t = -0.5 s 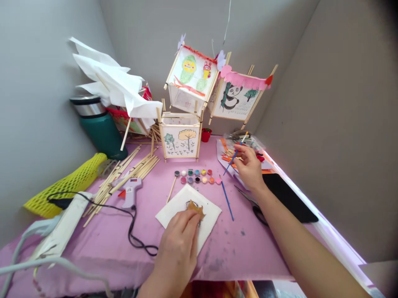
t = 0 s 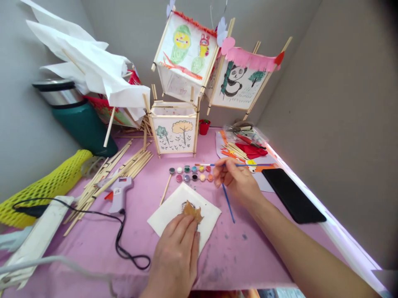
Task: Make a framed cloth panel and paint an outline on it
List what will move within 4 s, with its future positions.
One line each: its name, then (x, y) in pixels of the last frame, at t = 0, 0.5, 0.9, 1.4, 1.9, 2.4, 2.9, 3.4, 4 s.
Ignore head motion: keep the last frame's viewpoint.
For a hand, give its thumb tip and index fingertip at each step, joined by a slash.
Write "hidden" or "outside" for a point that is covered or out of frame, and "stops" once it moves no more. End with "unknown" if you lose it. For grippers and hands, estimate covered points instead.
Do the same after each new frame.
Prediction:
blue-handled paintbrush: (239, 165) (211, 198) (212, 198) (211, 198) (217, 189) (240, 161) (225, 149) (232, 152) (233, 154)
left hand: (196, 234)/(202, 220) (192, 237)/(202, 224) (200, 258)/(209, 247) (185, 235)/(195, 220) (193, 228)/(197, 216) (198, 222)/(198, 211) (197, 223)/(199, 209) (196, 225)/(197, 214) (196, 224)/(198, 214)
right hand: (226, 161)/(216, 167) (200, 198)/(195, 203) (199, 198)/(194, 203) (198, 199)/(193, 202) (204, 185)/(196, 187) (218, 159)/(216, 162) (208, 154)/(208, 157) (217, 154)/(213, 159) (221, 154)/(217, 153)

